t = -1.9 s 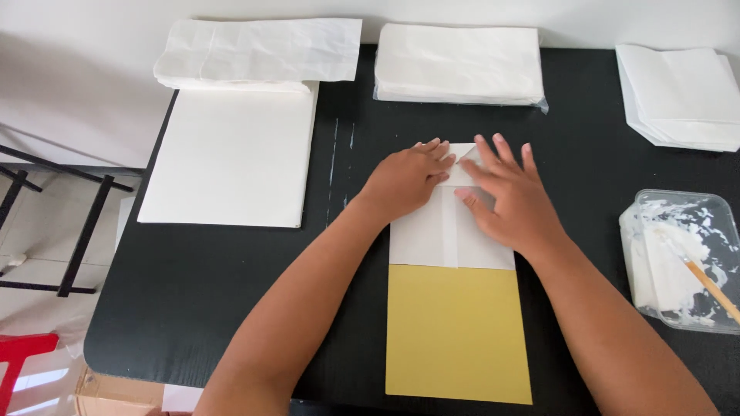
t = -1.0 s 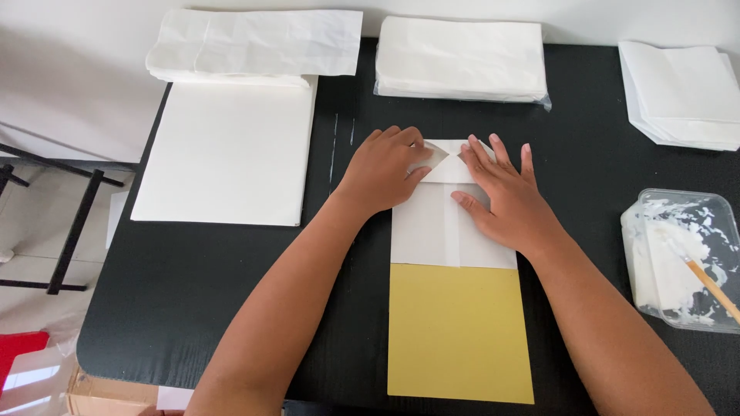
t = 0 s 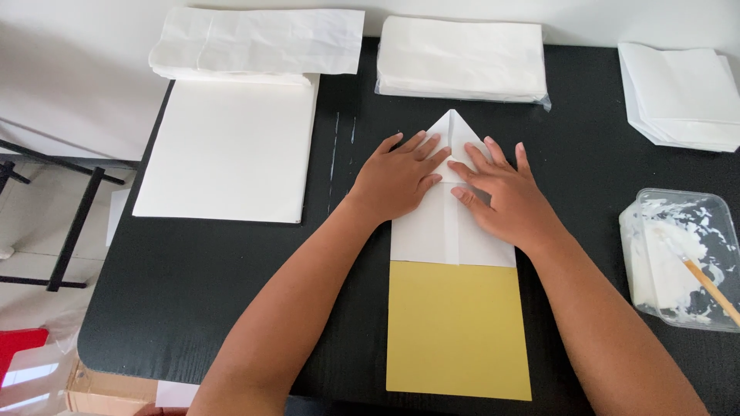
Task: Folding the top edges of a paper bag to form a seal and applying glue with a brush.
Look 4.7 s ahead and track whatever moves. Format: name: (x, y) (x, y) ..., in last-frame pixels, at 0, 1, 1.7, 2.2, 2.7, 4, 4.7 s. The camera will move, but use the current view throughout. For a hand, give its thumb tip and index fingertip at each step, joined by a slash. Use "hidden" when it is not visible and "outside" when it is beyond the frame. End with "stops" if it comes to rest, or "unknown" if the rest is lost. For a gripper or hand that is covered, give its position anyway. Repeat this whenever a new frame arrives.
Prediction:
left hand: (442, 175)/(447, 153) (469, 182)/(461, 153) (470, 185)/(459, 156) (447, 183)/(457, 160) (427, 182)/(427, 180) (446, 180)/(450, 154) (435, 174)/(441, 152)
right hand: (453, 191)/(452, 166) (493, 146)/(481, 130) (453, 122)/(451, 121) (451, 148)/(449, 153) (450, 153)/(449, 158) (457, 197)/(455, 168) (455, 183)/(460, 152)

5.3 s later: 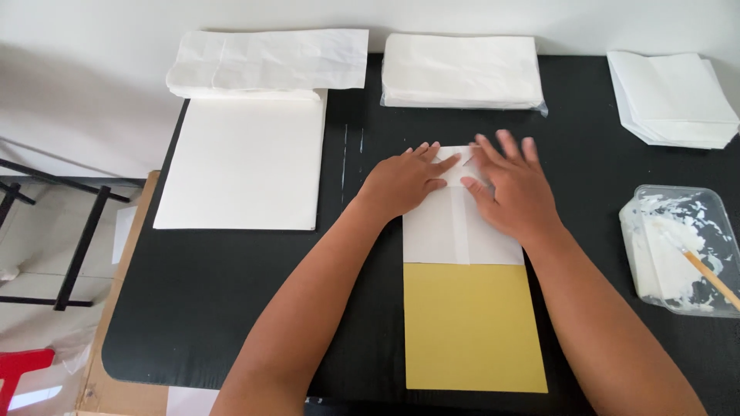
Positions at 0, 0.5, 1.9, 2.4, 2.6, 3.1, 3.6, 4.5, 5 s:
white paper bag with yellow card insert: (465, 255) (466, 255) (449, 254) (450, 255) (451, 256) (450, 256) (456, 254) (469, 259) (492, 275)
wooden glue brush: (713, 281) (713, 281) (713, 281) (713, 281) (713, 281) outside outside outside outside
left hand: (444, 180)/(454, 158) (433, 179)/(420, 157) (451, 206)/(438, 175) (453, 205)/(438, 173) (453, 205)/(440, 173) (453, 205)/(442, 172) (475, 215)/(479, 164) (494, 393)/(522, 357) (507, 400)/(561, 407)
right hand: (465, 179)/(471, 149) (467, 176)/(486, 152) (692, 354)/(689, 357) (695, 358)/(690, 361) (725, 358)/outside outside outside outside outside

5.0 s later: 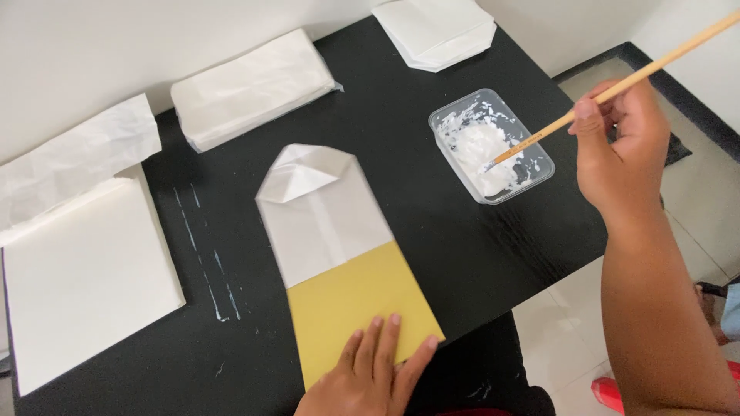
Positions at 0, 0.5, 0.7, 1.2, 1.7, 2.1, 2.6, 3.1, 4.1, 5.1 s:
white paper bag with yellow card insert: (339, 259) (375, 295) (375, 294) (379, 289) (375, 294) (375, 294) (386, 296) stops
wooden glue brush: (613, 91) (591, 106) (594, 99) (617, 87) (596, 97) (544, 69) (416, 97) (392, 130) (389, 141) (395, 142)
left hand: (401, 356)/(431, 338) outside/(455, 391) (416, 375)/(419, 334) (367, 249)/(360, 225) (341, 233)/(325, 194) (351, 230)/(344, 195) (389, 259)/(357, 226) (407, 272)/(367, 224) stops
right hand: (583, 98)/(584, 100) (583, 93)/(591, 98) (576, 99)/(580, 101) (580, 99)/(580, 100) (603, 80)/(606, 87) (610, 22)/(598, 26) (414, 72)/(423, 86) (385, 116)/(391, 119) (382, 129)/(388, 127) (383, 143)/(384, 137)

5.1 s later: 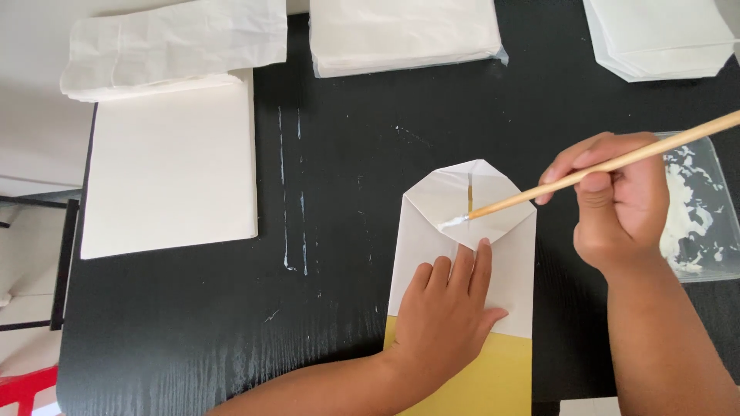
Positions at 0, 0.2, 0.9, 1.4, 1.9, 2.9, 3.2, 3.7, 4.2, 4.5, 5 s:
wooden glue brush: (594, 172) (596, 178) (604, 171) (606, 175) (644, 156) (610, 172) (614, 173) (597, 159) (597, 165) (601, 172) (601, 174)
left hand: (506, 312)/(484, 244) (506, 313)/(484, 243) (503, 311)/(484, 243) (505, 313)/(486, 245) (431, 249)/(445, 214) (441, 231)/(445, 223) stops
right hand: (594, 174)/(587, 162) (613, 176)/(609, 161) (614, 168)/(609, 158) (601, 176)/(597, 166) (614, 170)/(606, 162) (615, 166)/(615, 160) (634, 153)/(635, 150) (613, 134)/(611, 140) (630, 143)/(622, 145) (629, 150)/(620, 152) (644, 144)/(635, 149)

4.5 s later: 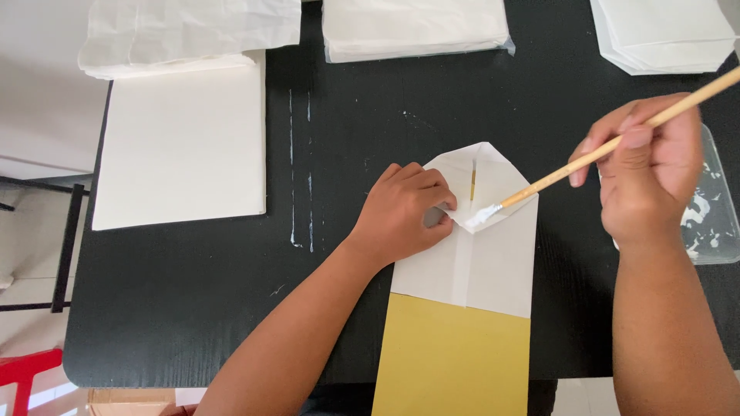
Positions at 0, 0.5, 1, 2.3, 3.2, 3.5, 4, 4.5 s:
wooden glue brush: (605, 149) (605, 152) (596, 141) (611, 160) (611, 185) (615, 187) (612, 183) (620, 192)
left hand: (449, 217)/(450, 211) (449, 216)/(451, 207) (443, 217)/(445, 194) (411, 209)/(457, 215) (417, 212)/(457, 213) (439, 243)/(463, 217) (437, 250)/(470, 216) (456, 262)/(470, 216)
right hand: (632, 126)/(624, 131) (647, 120)/(638, 128) (584, 143)/(578, 140) (603, 150)/(618, 145) (609, 177)/(622, 171) (630, 171)/(642, 165) (622, 169)/(634, 164) (624, 180)/(640, 176)

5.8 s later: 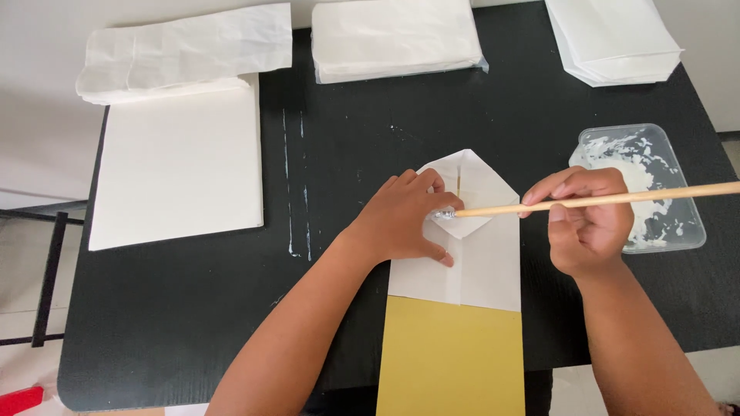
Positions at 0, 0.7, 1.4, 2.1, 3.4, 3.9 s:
wooden glue brush: (590, 201) (605, 198) (608, 190) (637, 213) (625, 249) (625, 250)
left hand: (449, 264)/(461, 212) (448, 265)/(461, 217) (448, 265)/(461, 218) (447, 264)/(460, 218) (448, 263)/(463, 227) (448, 263)/(463, 226)
right hand: (554, 205)/(564, 193) (581, 197)/(589, 188) (594, 185)/(602, 178) (649, 201)/(668, 196) (609, 238)/(625, 236) (626, 241)/(647, 236)

